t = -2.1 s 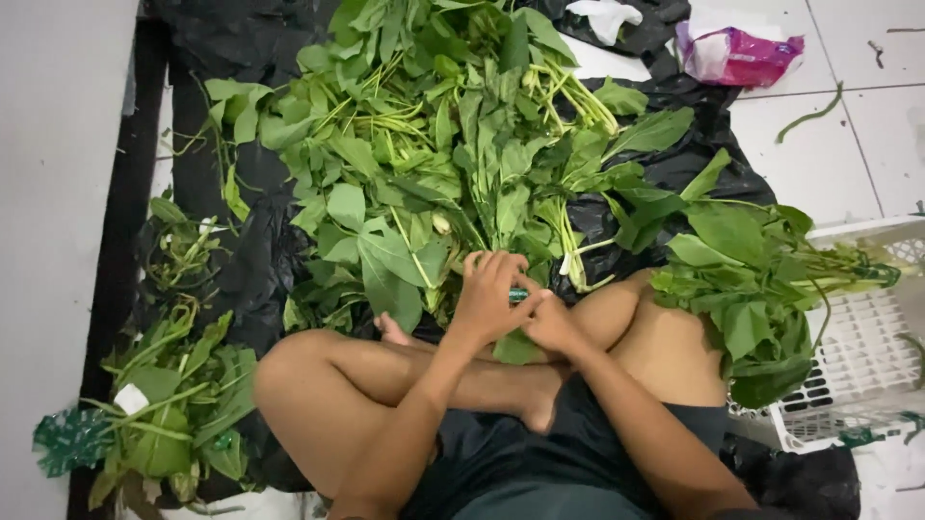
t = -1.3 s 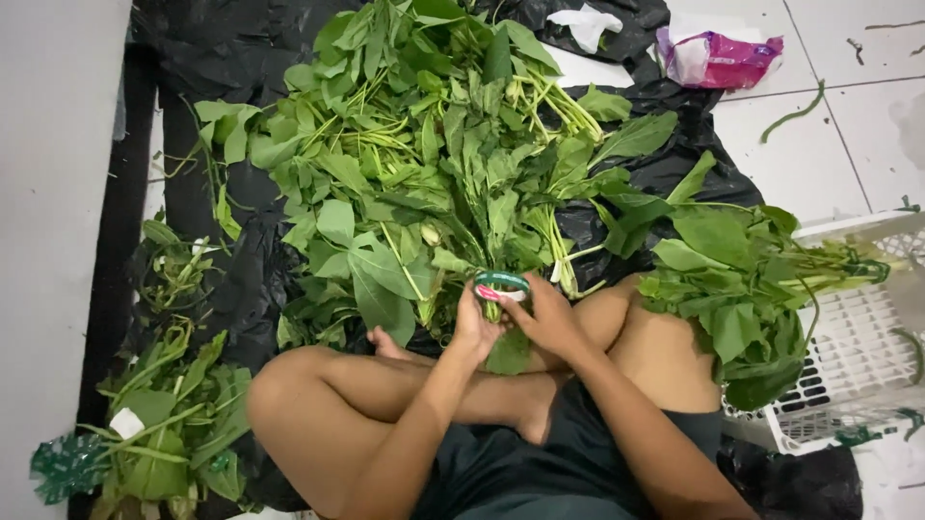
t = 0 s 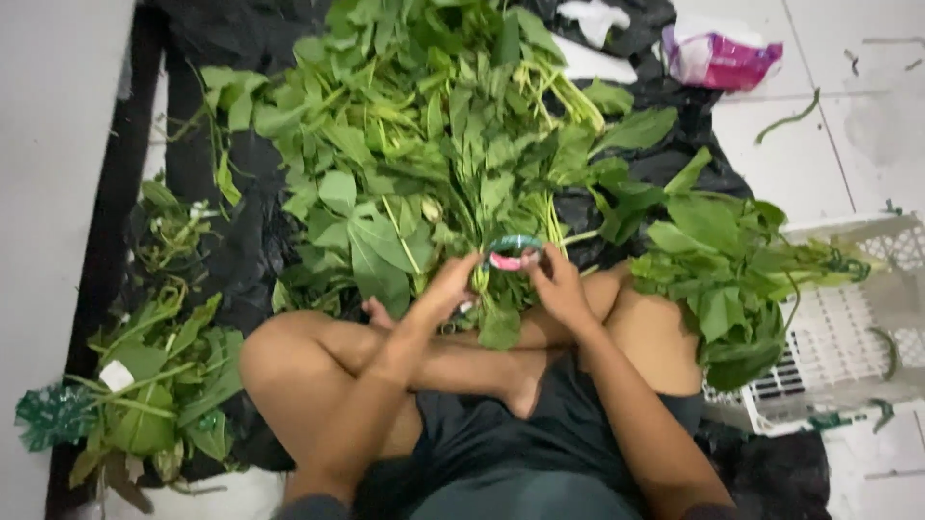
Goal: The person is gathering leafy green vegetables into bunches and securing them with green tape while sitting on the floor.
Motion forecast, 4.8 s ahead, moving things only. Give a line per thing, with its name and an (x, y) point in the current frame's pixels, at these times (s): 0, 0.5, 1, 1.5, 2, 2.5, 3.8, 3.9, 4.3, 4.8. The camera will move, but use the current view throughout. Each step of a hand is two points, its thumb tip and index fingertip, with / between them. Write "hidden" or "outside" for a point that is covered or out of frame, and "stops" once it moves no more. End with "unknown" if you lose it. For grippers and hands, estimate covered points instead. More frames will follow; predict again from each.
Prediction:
green tape roll: (513, 253) (503, 276) (490, 276) (500, 264) (501, 263) (508, 257) (514, 257) (512, 253) (509, 247) (519, 252)
small scissors: hidden (449, 322) (449, 322) (451, 323) (452, 325) (482, 348) (498, 304) (498, 304) (500, 299) (501, 290)
bunch of darker leafy greens: (488, 181) (478, 206) (469, 194) (479, 183) (482, 181) (484, 176) (485, 177) (481, 172) (482, 172) (491, 175)
left hand: (484, 256)/(475, 267) (470, 276)/(458, 279) (462, 266)/(455, 268) (480, 266)/(456, 265) (485, 256)/(460, 259) (475, 249)/(455, 254) (477, 252)/(464, 253) (471, 250)/(464, 253) (472, 246)/(471, 248) (480, 250)/(470, 245)
right hand: (524, 268)/(525, 261) (508, 291)/(506, 278) (483, 304)/(489, 301) (443, 336)/(439, 322) (455, 333)/(450, 318) (478, 352)/(480, 340) (501, 305)/(488, 311) (500, 307)/(490, 314) (498, 306)/(496, 314) (492, 296)/(496, 302)

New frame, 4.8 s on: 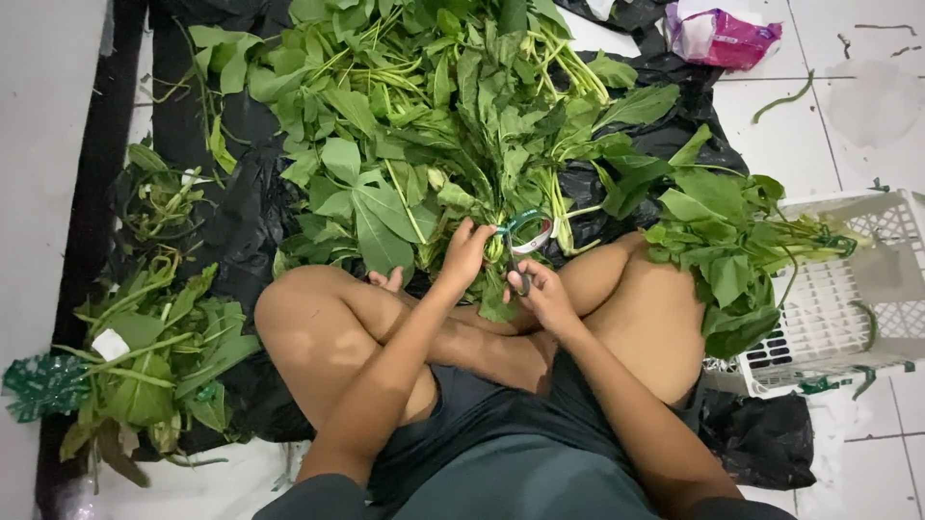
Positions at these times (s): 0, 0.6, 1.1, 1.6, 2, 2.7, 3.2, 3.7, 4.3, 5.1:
green tape roll: (529, 231) (510, 254) stops
small scissors: (515, 269) (517, 268) (509, 271) hidden hidden hidden hidden hidden hidden (492, 306)
bunch of darker leafy greens: (503, 152) (485, 152) (489, 154) (522, 184) (542, 223) (634, 327) (725, 324) (717, 303) (707, 302) (781, 291)
left hand: (492, 228)/(479, 225) (477, 217)/(464, 224) (506, 213)/(477, 210) (529, 267)/(524, 252) (553, 277)/(561, 272) (667, 299)/(667, 299) (747, 277)/(742, 279) (776, 296)/(743, 282) (789, 315)/(790, 292) (491, 238)/(482, 218)
right hand: (508, 273)/(512, 279) (511, 279)/(518, 278) (512, 272)/(508, 268) (550, 270)/(543, 252) (631, 295)/(624, 269) (851, 319)/(818, 317) (916, 285)/(904, 312) (845, 285)/(874, 290) (822, 290)/(836, 297) (731, 184)/(732, 177)

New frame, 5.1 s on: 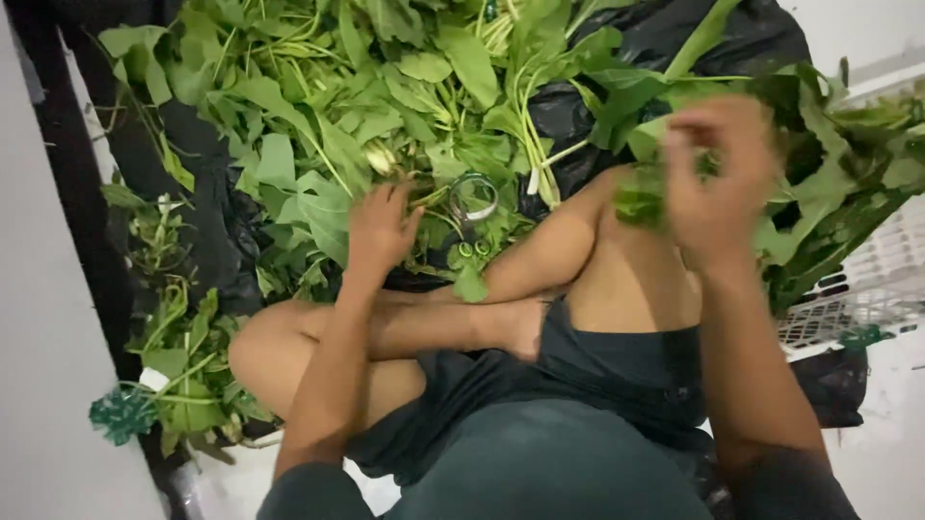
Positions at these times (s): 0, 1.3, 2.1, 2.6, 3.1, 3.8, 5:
long pale-stemmed mustard greens: hidden hidden hidden hidden (287, 175) (361, 189) (401, 260)
small leafy sprig: hidden (310, 153) (322, 138) (279, 142) (320, 186) (408, 235) (471, 360)
left hand: (422, 211)/(410, 188) (313, 198)/(279, 172) (307, 180)/(297, 177) (256, 182)/(270, 194) (261, 178)/(267, 168) (239, 202)/(232, 166) (305, 216)/(297, 201)
right hand: (674, 132)/(671, 124) (368, 220)/(355, 225) (341, 178)/(365, 154) (280, 173)/(345, 172) (323, 232)/(393, 208) (422, 275)/(422, 250) (473, 413)/(475, 374)

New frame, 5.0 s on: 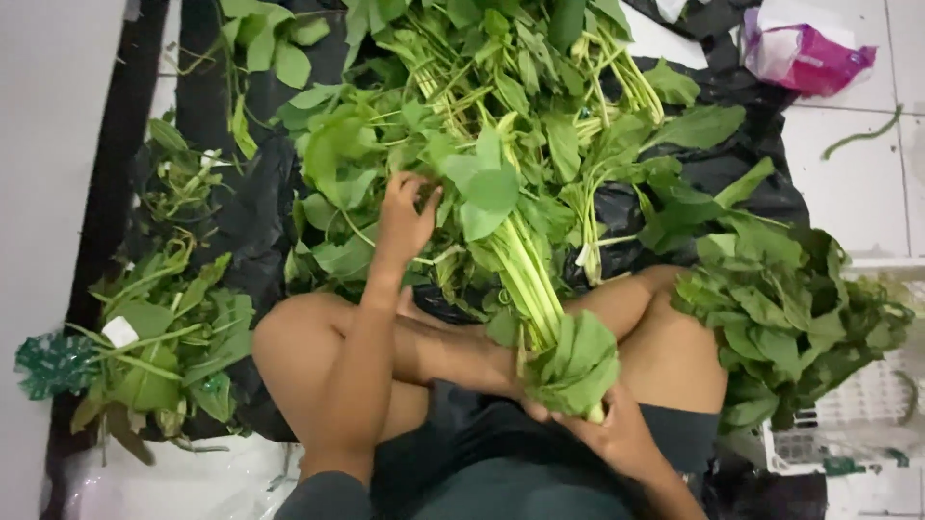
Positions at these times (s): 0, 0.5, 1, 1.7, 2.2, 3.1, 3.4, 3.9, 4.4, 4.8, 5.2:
long pale-stemmed mustard greens: (517, 260) (543, 241) (454, 70) (461, 122) (447, 110) (455, 97) (453, 119) (443, 127) (447, 130) (454, 124) (452, 118)
small leafy sprig: (574, 364) (625, 420) (528, 214) (551, 209) (615, 139) (555, 130) stops
yellowish stem scrap: hidden (539, 366) hidden hidden hidden hidden hidden (495, 240) hidden hidden hidden
left hand: (435, 197)/(431, 182) (411, 182)/(425, 181) (488, 182)/(480, 188) (499, 190)/(484, 193) (485, 189)/(475, 184) (504, 189)/(488, 175) (490, 192)/(476, 194) (473, 183)/(466, 188) (473, 189)/(468, 194) (481, 189)/(475, 190) (481, 187)/(476, 188)
right hand: (559, 417)/(562, 382) (585, 443)/(590, 396) (500, 272)/(514, 230) (537, 242)/(533, 234) (624, 153)/(618, 153) (482, 267)/(485, 235) (484, 253)/(490, 225) (506, 245)/(503, 237) (506, 244)/(502, 243) (514, 246)/(509, 249) (515, 251)/(506, 254)

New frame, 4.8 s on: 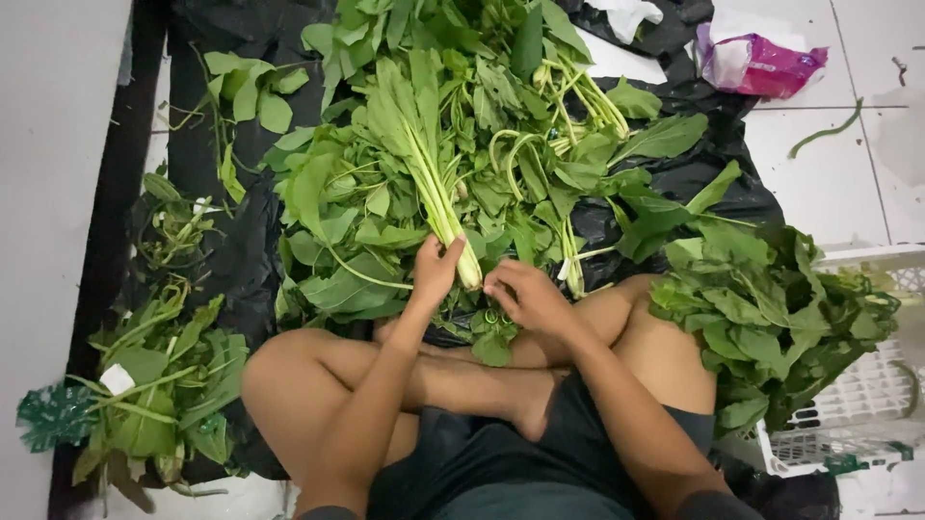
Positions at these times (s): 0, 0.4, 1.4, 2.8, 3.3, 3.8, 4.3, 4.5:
yellowish stem scrap: hidden hidden (799, 303) (864, 355) (647, 339) (514, 359) hidden hidden
left hand: (459, 237)/(456, 238) (459, 235)/(456, 236) (656, 329)/(658, 305) (725, 398)/(741, 365) (629, 316)/(637, 311) (484, 339)/(486, 339) (447, 320)/(452, 315) (448, 318)/(454, 316)
right hand: (490, 288)/(486, 291) (492, 292)/(485, 296) (806, 340)/(808, 346) (844, 365)/(866, 361) (658, 362)/(654, 341) (517, 360)/(515, 365) (661, 253)/(738, 228) (536, 272)/(537, 250)

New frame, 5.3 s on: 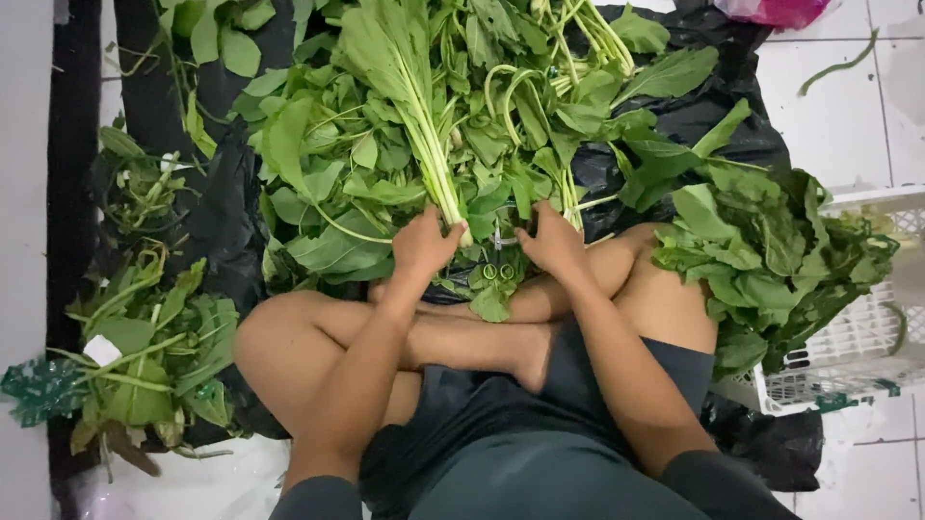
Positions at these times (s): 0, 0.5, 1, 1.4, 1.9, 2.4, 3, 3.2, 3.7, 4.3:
green tape roll: (509, 227) (527, 220) (507, 219) (506, 207) (500, 204) (504, 203) (507, 198) (506, 193) (498, 188) (495, 196)
left hand: (461, 223)/(436, 220) (460, 220)/(431, 213) (490, 207)/(490, 209) (479, 204)/(481, 202) (492, 206)/(480, 189) (478, 200)/(479, 185) (479, 204)/(478, 196) (485, 199)/(481, 196) (488, 203)/(471, 182) (486, 204)/(469, 187)
right hand: (520, 231)/(537, 210) (542, 224)/(571, 165) (530, 220)/(530, 192) (521, 222)/(521, 190) (512, 211)/(517, 184) (518, 207)/(523, 182) (518, 209)/(531, 178) (521, 206)/(536, 176) (506, 209)/(527, 188) (494, 224)/(503, 222)

